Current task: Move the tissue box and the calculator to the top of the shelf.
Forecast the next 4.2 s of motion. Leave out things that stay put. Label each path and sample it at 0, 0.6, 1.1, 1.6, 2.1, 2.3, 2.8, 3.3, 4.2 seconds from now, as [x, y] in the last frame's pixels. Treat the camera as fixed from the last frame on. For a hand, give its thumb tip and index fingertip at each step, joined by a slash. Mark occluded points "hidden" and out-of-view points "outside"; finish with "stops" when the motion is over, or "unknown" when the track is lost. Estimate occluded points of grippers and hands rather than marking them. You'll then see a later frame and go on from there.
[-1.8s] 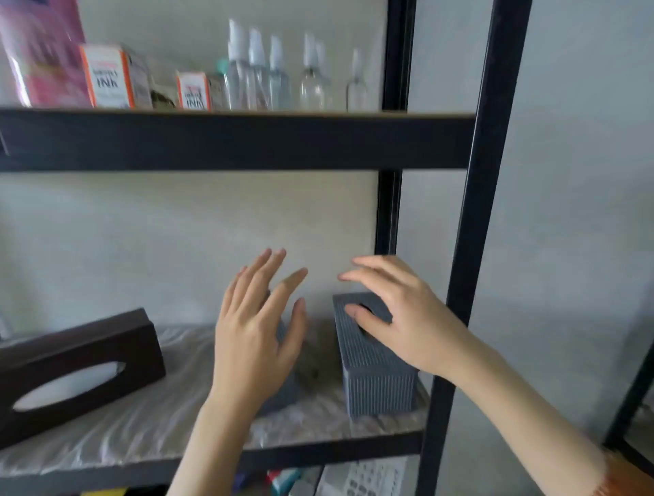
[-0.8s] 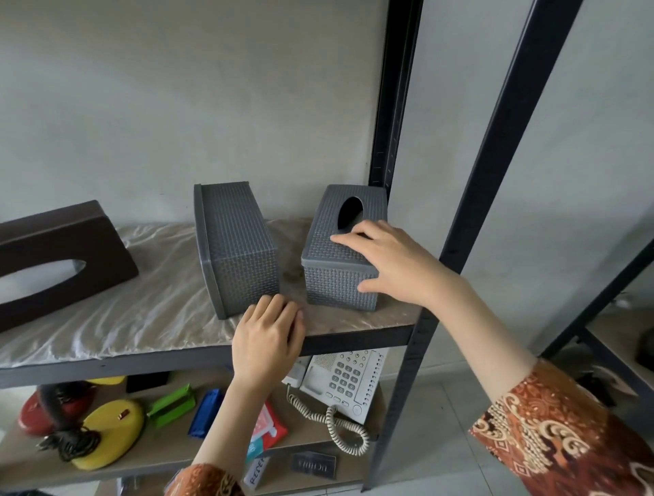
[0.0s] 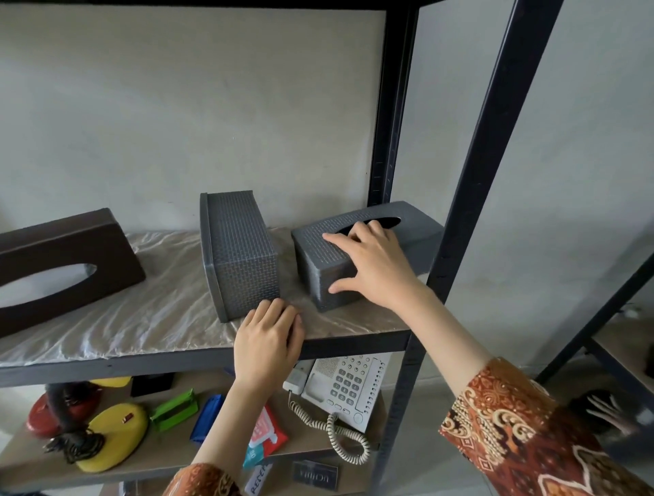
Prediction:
gray woven tissue box: [239, 253] [239, 253] [239, 253] [118, 244] [179, 256] [159, 252] [180, 239] [210, 230] [247, 229]
brown woven tissue box: [61, 270] [61, 270] [61, 270] [61, 270] [61, 270] [61, 270] [61, 270] [61, 270] [48, 264]
left hand: [294, 313]/[292, 321] [297, 318]/[298, 324] [167, 306]/[174, 307] [130, 313]/[147, 310] [122, 318]/[138, 313] [120, 319]/[137, 312] [124, 319]/[138, 311] [124, 319]/[138, 312] outside/[9, 342]
right hand: [326, 284]/[326, 227] [296, 266]/[304, 225] [202, 291]/[235, 245] [183, 263]/[224, 243] [220, 251]/[253, 242] [164, 251]/[195, 233] [188, 249]/[177, 206] [227, 237]/[203, 211] [60, 249]/[64, 226]

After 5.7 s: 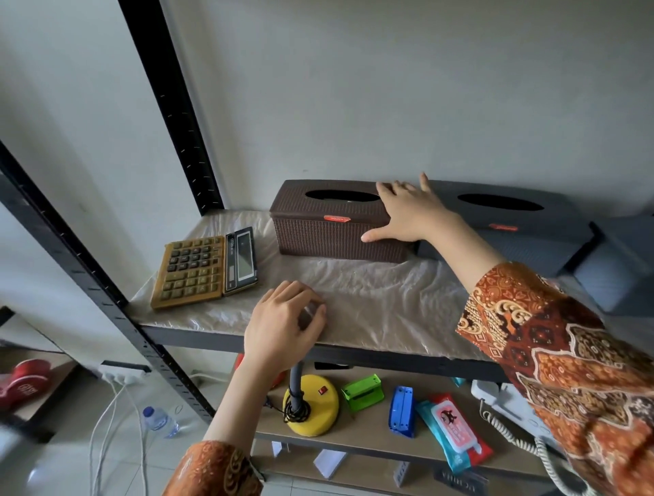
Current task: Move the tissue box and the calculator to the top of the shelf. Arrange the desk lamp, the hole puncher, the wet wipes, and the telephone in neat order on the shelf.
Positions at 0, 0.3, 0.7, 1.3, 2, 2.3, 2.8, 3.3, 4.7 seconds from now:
yellow calculator: [204, 268] [204, 268] [204, 268] [213, 248] [225, 237] [225, 239] [225, 239] hidden hidden
red desk lamp: [243, 365] [243, 365] [243, 365] [243, 365] [243, 365] [243, 365] [243, 365] [243, 365] [260, 346]
left hand: [322, 305]/[319, 308] [322, 307]/[317, 307] [250, 326]/[254, 320] [197, 317]/[201, 312] [197, 305]/[207, 302] [195, 307]/[209, 300] [225, 447]/[239, 419] [280, 446]/[284, 437] [260, 382]/[264, 363]
right hand: [361, 236]/[381, 179] [356, 253]/[359, 230] [279, 281]/[286, 267] [163, 280]/[202, 259] [255, 265]/[217, 240] [226, 288]/[229, 271] [313, 450]/[303, 436] [332, 429]/[333, 431] [335, 422]/[337, 424]

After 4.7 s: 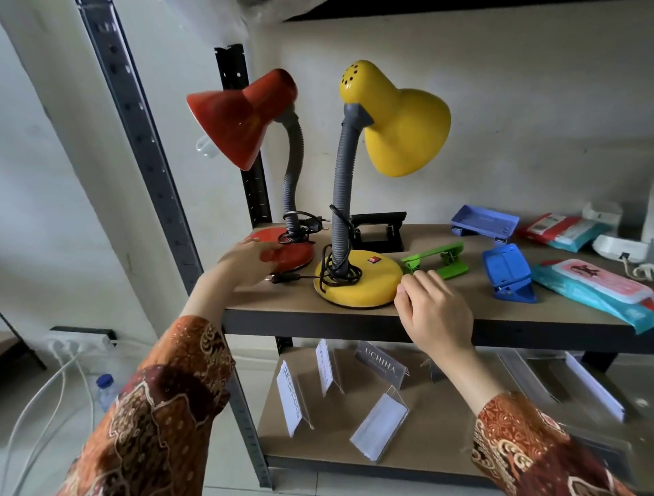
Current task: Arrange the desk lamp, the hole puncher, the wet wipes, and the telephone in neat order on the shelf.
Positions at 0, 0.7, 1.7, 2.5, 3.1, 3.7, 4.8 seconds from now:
yellow desk lamp: [349, 194] [349, 194] [349, 194] [352, 187] [359, 191] [349, 190] [326, 197]
left hand: [278, 259]/[282, 241] [296, 254]/[290, 237] [306, 248]/[274, 240] [400, 275]/[324, 231] [388, 288]/[347, 241] [414, 287]/[381, 285] [360, 281]/[343, 272]
right hand: [407, 281]/[408, 294] [408, 280]/[407, 293] [408, 280]/[409, 294] [435, 271]/[443, 289] stops

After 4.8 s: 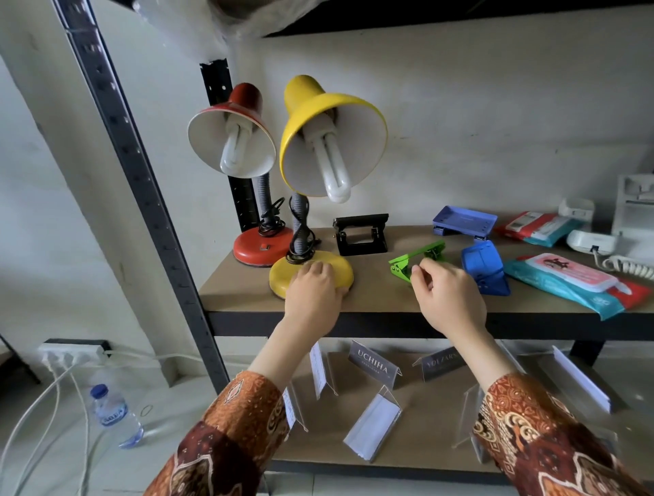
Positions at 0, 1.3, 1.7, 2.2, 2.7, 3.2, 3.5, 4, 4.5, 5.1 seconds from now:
black hole punch: [361, 234] [361, 234] [364, 227] [384, 222] [389, 224] stops
left hand: [342, 280]/[326, 272] [379, 267]/[373, 260] [393, 264]/[386, 267] [399, 266]/[392, 272] [399, 265]/[393, 283] [399, 265]/[394, 283] [399, 265]/[396, 282] [399, 264]/[395, 285] [405, 266]/[396, 287] [449, 270]/[438, 276]
right hand: [417, 267]/[424, 286] [379, 219]/[380, 206] [377, 216]/[372, 210] [398, 213]/[394, 221] [396, 226]/[394, 220] [403, 222]/[385, 205] [414, 224]/[389, 219] [411, 237]/[400, 242] [399, 252]/[396, 248] [460, 243]/[462, 225]

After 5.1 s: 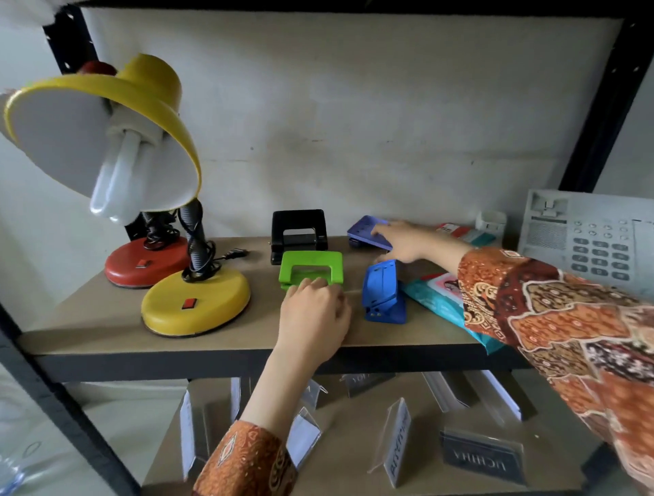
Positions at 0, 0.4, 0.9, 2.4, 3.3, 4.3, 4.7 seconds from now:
purple hole punch: [370, 232] [375, 228] [376, 229] [358, 246] [364, 241] stops
blue hole punch: [383, 291] [383, 291] [383, 291] [383, 291] [383, 293] [388, 279] [408, 304]
right hand: [372, 258]/[377, 237] [381, 212]/[383, 215] [372, 223]/[383, 224] [357, 261]/[354, 238] [365, 309]/[374, 284] [395, 255]/[401, 242] [374, 275]/[378, 281]

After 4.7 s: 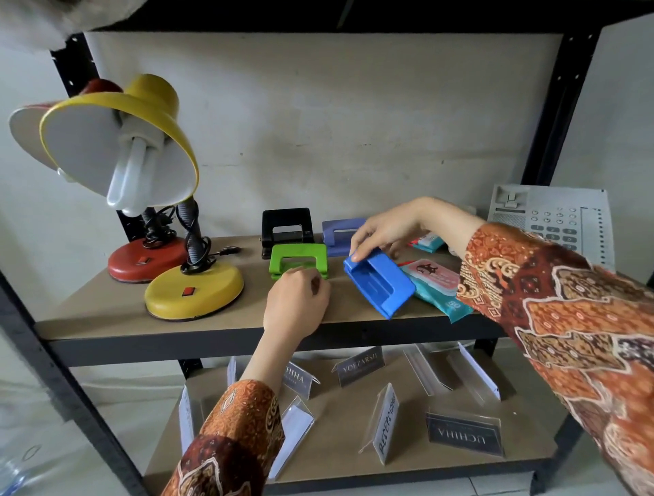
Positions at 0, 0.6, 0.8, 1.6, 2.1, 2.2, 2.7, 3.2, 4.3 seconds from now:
blue hole punch: [379, 282] [363, 287] [361, 284] [368, 284] [368, 284] [368, 284] [371, 281] [360, 282] [360, 282]
teal and red wet wipes pack: [437, 284] [437, 284] [437, 284] [426, 277] [488, 284] [492, 283] [488, 285] [481, 278] [481, 278]
teal and red wet wipes pack: [427, 241] [427, 241] [427, 241] [427, 241] [427, 241] [427, 241] [427, 241] [422, 236] [419, 217]
left hand: [321, 276]/[316, 290] [322, 276]/[317, 289] [320, 275]/[317, 288] [347, 278]/[348, 273] [443, 308]/[438, 314] [435, 305]/[432, 304] [396, 291]/[377, 272] [425, 303]/[420, 308] [455, 269]/[446, 277]
right hand: [351, 261]/[355, 266] [369, 283]/[349, 264] [364, 279]/[341, 267] [426, 302]/[422, 267] [474, 302]/[453, 279] [475, 302]/[454, 278] [473, 301]/[455, 278] [433, 243]/[429, 234] [413, 181]/[413, 180]

